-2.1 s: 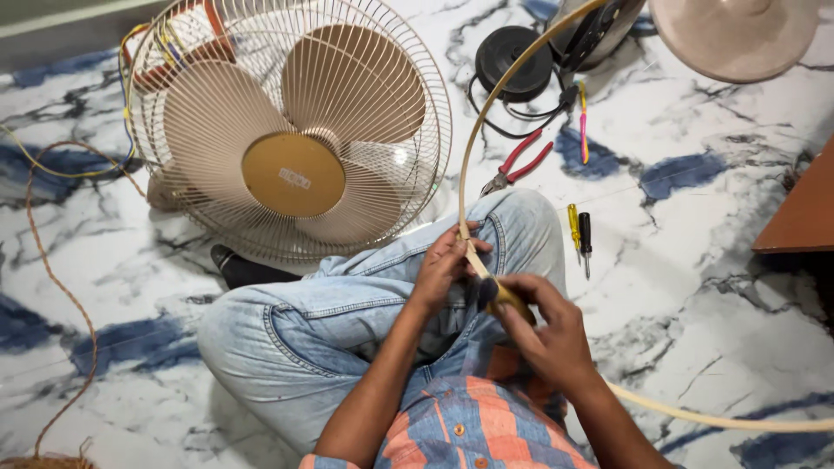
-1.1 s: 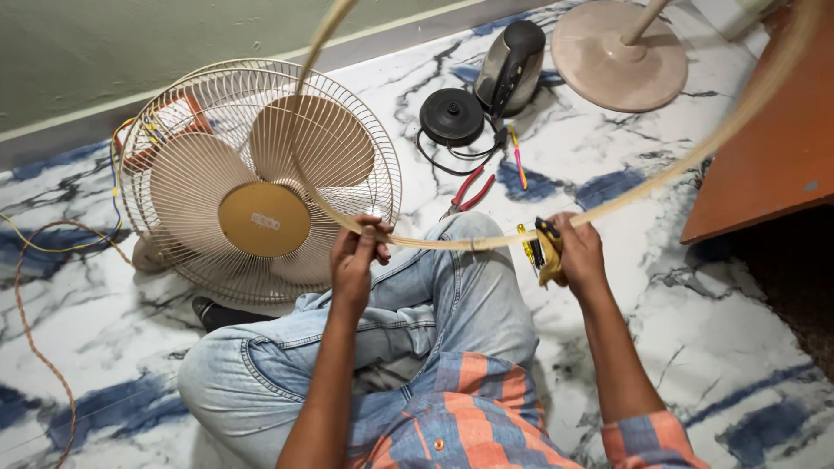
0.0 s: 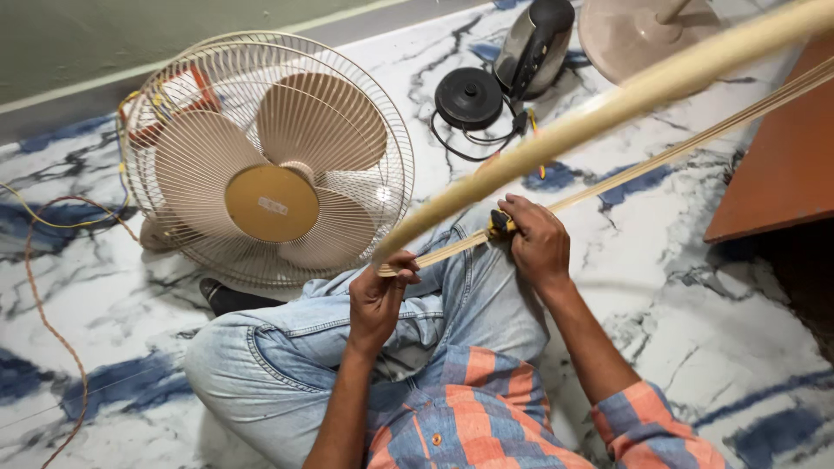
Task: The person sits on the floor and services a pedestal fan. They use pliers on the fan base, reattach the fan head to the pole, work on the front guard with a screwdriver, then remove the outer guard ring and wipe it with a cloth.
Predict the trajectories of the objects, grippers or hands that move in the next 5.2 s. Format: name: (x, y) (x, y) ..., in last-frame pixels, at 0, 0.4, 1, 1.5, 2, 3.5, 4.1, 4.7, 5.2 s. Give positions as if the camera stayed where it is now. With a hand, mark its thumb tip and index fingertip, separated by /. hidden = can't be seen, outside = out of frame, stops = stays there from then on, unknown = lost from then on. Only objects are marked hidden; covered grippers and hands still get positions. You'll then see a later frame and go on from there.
beige plastic fan guard ring: (606, 137) (589, 100) (601, 142) (601, 124) (573, 112) (585, 108) (546, 99) (453, 207) (497, 192)
yellow cloth with dark edge: (502, 223) (511, 224) (538, 274) (506, 280) (507, 280) (513, 242) (499, 247) (463, 330) (518, 274)
left hand: (407, 271)/(411, 256) (394, 267)/(399, 252) (395, 269)/(399, 253) (393, 265)/(398, 249) (394, 269)/(399, 252) (392, 266)/(397, 249) (400, 257)/(395, 235) (362, 213)/(364, 188) (476, 272)/(487, 220)
right hand: (518, 231)/(496, 209) (524, 228)/(519, 204) (554, 262)/(538, 241) (493, 304)/(512, 273) (528, 282)/(523, 260) (535, 264)/(520, 240) (513, 262)/(495, 239) (462, 345)/(451, 321) (506, 282)/(499, 267)

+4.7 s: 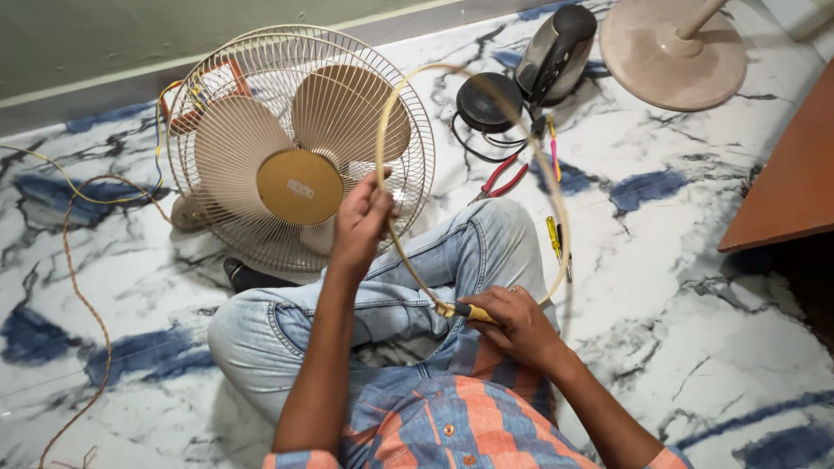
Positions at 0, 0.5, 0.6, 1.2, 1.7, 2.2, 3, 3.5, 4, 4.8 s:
beige plastic fan guard ring: (473, 193) (516, 181) (516, 188) (574, 191) (592, 201) (629, 223) (656, 206) (666, 232) (667, 241) (639, 234)
yellow cloth with dark edge: (476, 313) (532, 261) (535, 256) (584, 252) (600, 260) (575, 275) (587, 230) (590, 238) (589, 239) (580, 297)
left hand: (387, 194)/(389, 172) (493, 251)/(507, 200) (507, 257)/(527, 223) (534, 232)/(561, 198) (545, 211)/(529, 169) (574, 206)/(577, 205) (592, 198)/(594, 198) (599, 205)/(600, 216) (600, 204)/(602, 213) (583, 188)/(587, 203)
right hand: (474, 328)/(465, 303) (520, 268)/(513, 254) (524, 263)/(515, 250) (573, 255)/(570, 245) (588, 263)/(583, 254) (580, 256)/(568, 253) (593, 208)/(602, 208) (594, 239)/(611, 233) (594, 239)/(611, 236) (577, 294)/(592, 291)

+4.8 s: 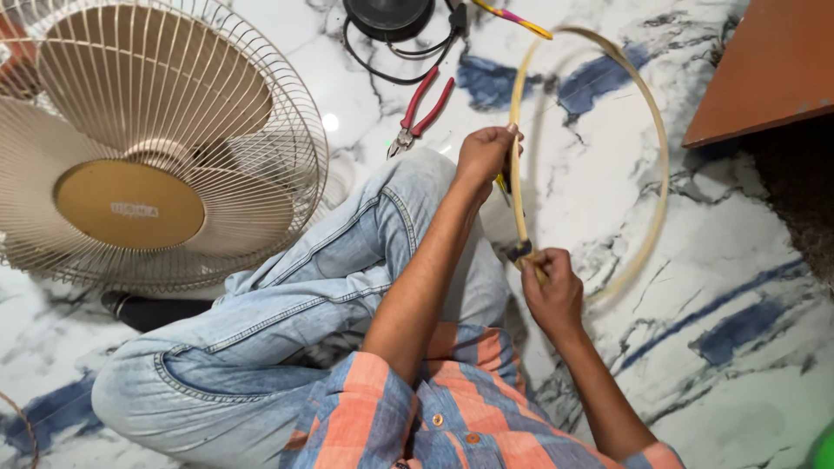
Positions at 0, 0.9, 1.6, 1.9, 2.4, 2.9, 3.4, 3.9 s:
beige plastic fan guard ring: (589, 167) (592, 142) (578, 149) (613, 143) (595, 162) (478, 166) (497, 166) (505, 180)
yellow cloth with dark edge: (526, 257) (507, 184) (514, 244) (518, 174) (512, 213) (483, 279) (479, 270) (484, 264)
left hand: (517, 117)/(525, 134) (514, 120)/(523, 125) (506, 107)/(515, 107) (524, 128)/(535, 130) (517, 145)/(534, 145) (410, 126)/(430, 130) (435, 164)/(447, 166) (439, 181)/(456, 186)
right hand: (523, 255)/(540, 247) (506, 181)/(522, 176) (513, 241)/(529, 237) (517, 172)/(534, 171) (518, 208)/(533, 197) (485, 279)/(501, 272) (478, 272)/(495, 264) (497, 230)/(489, 218)

